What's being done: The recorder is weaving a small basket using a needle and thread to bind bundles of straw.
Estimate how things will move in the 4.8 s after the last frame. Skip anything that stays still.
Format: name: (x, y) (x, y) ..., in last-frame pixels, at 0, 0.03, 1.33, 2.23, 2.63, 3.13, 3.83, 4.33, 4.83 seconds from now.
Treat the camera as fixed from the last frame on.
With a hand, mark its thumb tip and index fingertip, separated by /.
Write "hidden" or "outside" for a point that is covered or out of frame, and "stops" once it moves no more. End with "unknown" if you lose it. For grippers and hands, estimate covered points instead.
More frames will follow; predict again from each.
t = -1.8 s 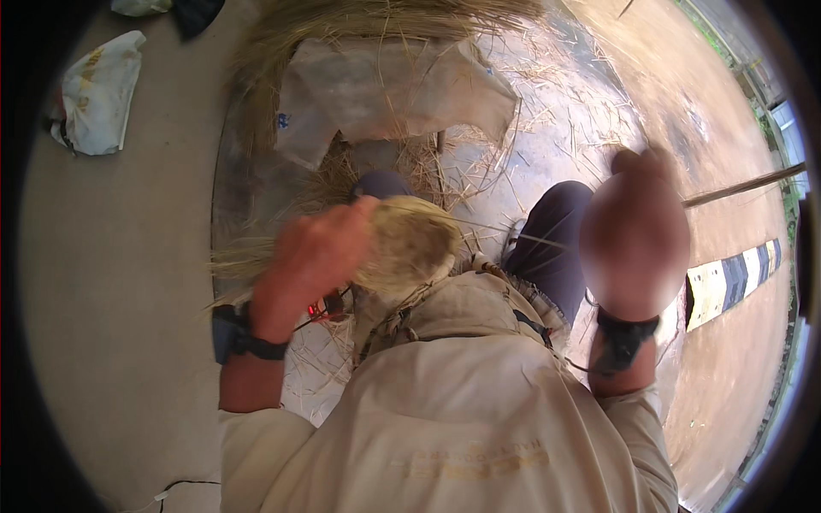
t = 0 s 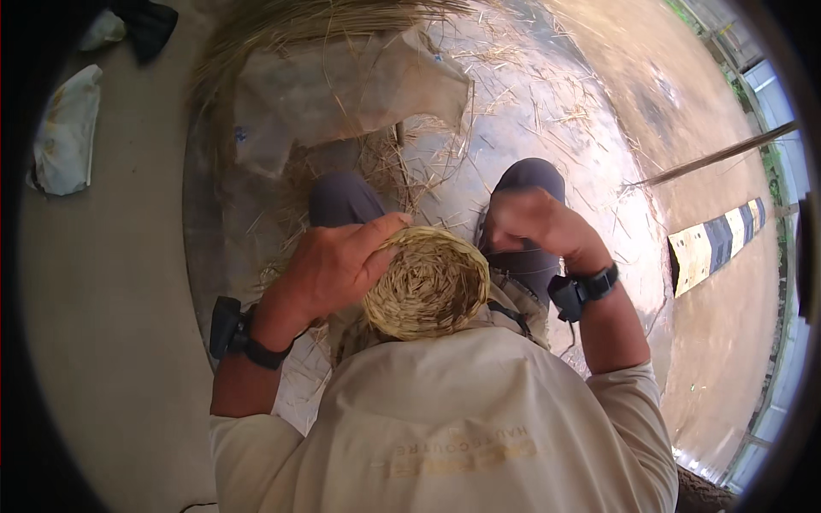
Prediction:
small woven straw basket: (426, 282) (427, 282) (415, 300) (264, 208) (375, 235) (392, 238) (392, 252) (421, 273) (271, 222)
long metal needle with thread: hidden hidden hidden (709, 180) (374, 242) (373, 242) (346, 196) (378, 148) (562, 211)
left hand: (387, 253)/(401, 218) (389, 252)/(403, 218) (392, 254)/(394, 225) (227, 207)/(222, 212) (325, 223)/(319, 211) (343, 229)/(337, 215) (359, 239)/(352, 218) (386, 258)/(382, 253) (228, 210)/(223, 201)
right hand: (497, 210)/(476, 230) (499, 194)/(475, 218) (368, 248)/(350, 224) (708, 203)/(705, 194) (409, 272)/(407, 259) (404, 272)/(403, 262) (397, 266)/(401, 269) (395, 145)/(403, 160) (597, 216)/(585, 200)

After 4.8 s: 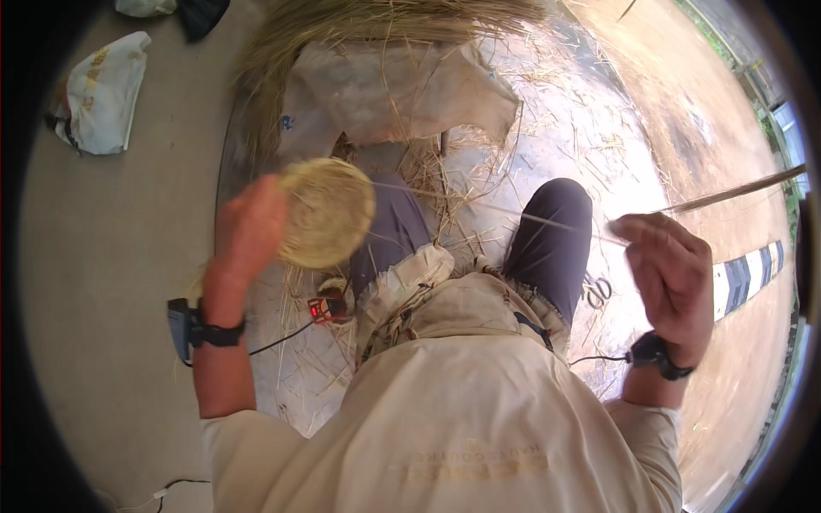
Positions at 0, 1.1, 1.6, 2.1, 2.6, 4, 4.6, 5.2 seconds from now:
small woven straw basket: (321, 213) (256, 229) (472, 290) (461, 289) (470, 298) (455, 266) (424, 234) (447, 245)
long metal needle with thread: (605, 237) hidden hidden (487, 268) (568, 142) hidden (462, 248) (434, 253)
left hand: (279, 195)/(274, 185) (219, 216)/(215, 216) (441, 251)/(470, 208) (434, 251)/(459, 217) (434, 259)/(470, 229) (422, 253)/(410, 244) (380, 213)/(373, 200) (402, 230)/(397, 216)
right hand: (636, 244)/(627, 229) (775, 266)/(774, 251) (526, 219)/(513, 185) (491, 316)/(476, 303) (543, 150)/(523, 169) (467, 330)/(454, 319) (500, 298)/(496, 279) (456, 282)/(453, 274)

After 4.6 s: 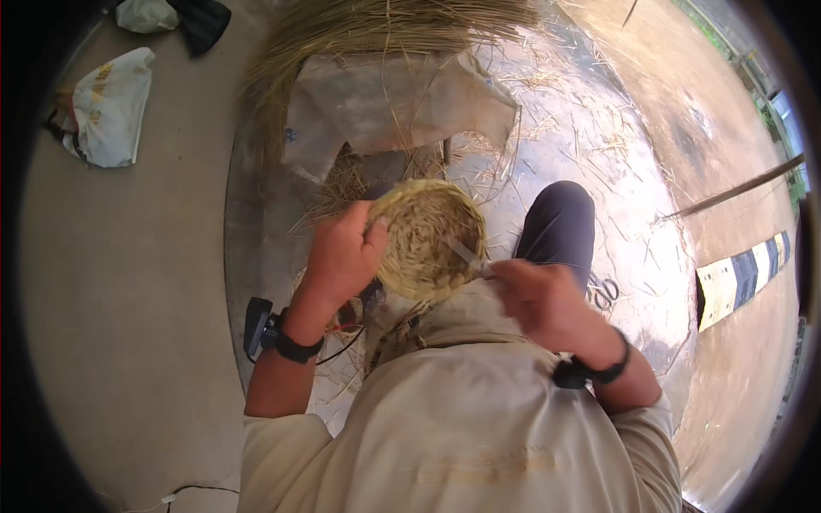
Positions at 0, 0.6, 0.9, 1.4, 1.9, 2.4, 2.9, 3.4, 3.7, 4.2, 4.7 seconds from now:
small woven straw basket: (426, 240) (448, 250) (456, 241) (441, 260) (466, 284) (335, 216) (233, 245) (448, 289) (450, 286) stops
long metal needle with thread: (463, 251) (435, 257) (425, 242) (403, 198) (450, 154) (566, 220) hidden hidden hidden hidden hidden
left hand: (383, 220)/(376, 208) (404, 236)/(399, 222) (412, 241)/(403, 227) (421, 243)/(411, 230) (439, 264)/(438, 252) (292, 203)/(287, 190) (199, 241)/(194, 240) (410, 255)/(417, 221) (421, 258)/(436, 222) (423, 256)/(438, 227) (431, 251)/(447, 225)
right hand: (502, 299)/(497, 281) (458, 285)/(455, 277) (440, 263)/(441, 259) (449, 261)/(450, 258) (455, 143)/(455, 154) (611, 243)/(596, 223) (757, 275)/(755, 281) (511, 294)/(502, 284) (488, 288)/(482, 265) (469, 207)/(471, 215) (514, 187)/(486, 203)

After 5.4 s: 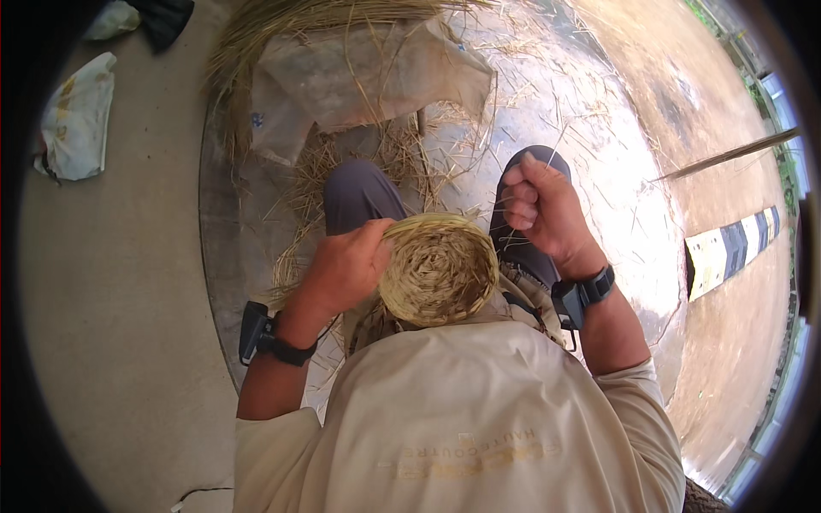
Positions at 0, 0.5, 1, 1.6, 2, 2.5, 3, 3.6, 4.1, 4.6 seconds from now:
small woven straw basket: (437, 269) (437, 253) (419, 253) (398, 222) (416, 232) (435, 240) (427, 266) (415, 244) (247, 225) (326, 249)
long metal needle with thread: (558, 141) (541, 184) (520, 229) (436, 229) (403, 231) hidden hidden hidden hidden hidden
left hand: (385, 243)/(389, 220) (384, 240)/(389, 214) (374, 229)/(367, 224) (346, 206)/(340, 194) (367, 218)/(362, 204) (392, 231)/(384, 211) (399, 235)/(393, 223) (371, 226)/(372, 200) (208, 217)/(203, 202) (279, 230)/(277, 195)
right hand: (527, 156)/(514, 177) (386, 357)/(384, 348) (533, 236)/(523, 227) (483, 278)/(476, 255) (429, 264)/(432, 251) (419, 240)/(424, 242) (436, 195)/(448, 199) (544, 101)/(489, 92) (709, 198)/(706, 199) (689, 201)/(685, 191)

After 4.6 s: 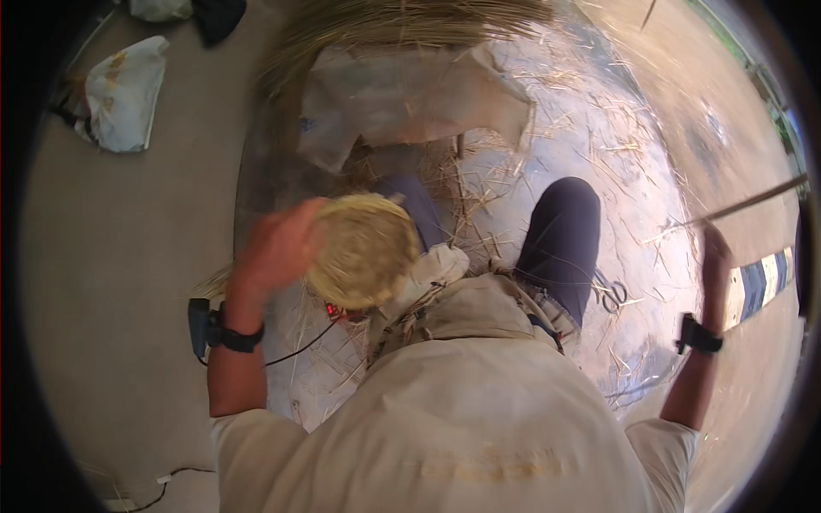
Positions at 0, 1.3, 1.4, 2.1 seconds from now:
small woven straw basket: (362, 251) (471, 295) (472, 294) (476, 274)
left hand: (319, 228)/(322, 196) (421, 262)/(434, 235) (425, 261)/(437, 236) (436, 256)/(443, 224)
right hand: (708, 235)/(705, 226) (532, 243)/(539, 265) (538, 235)/(543, 259) (422, 365)/(415, 357)

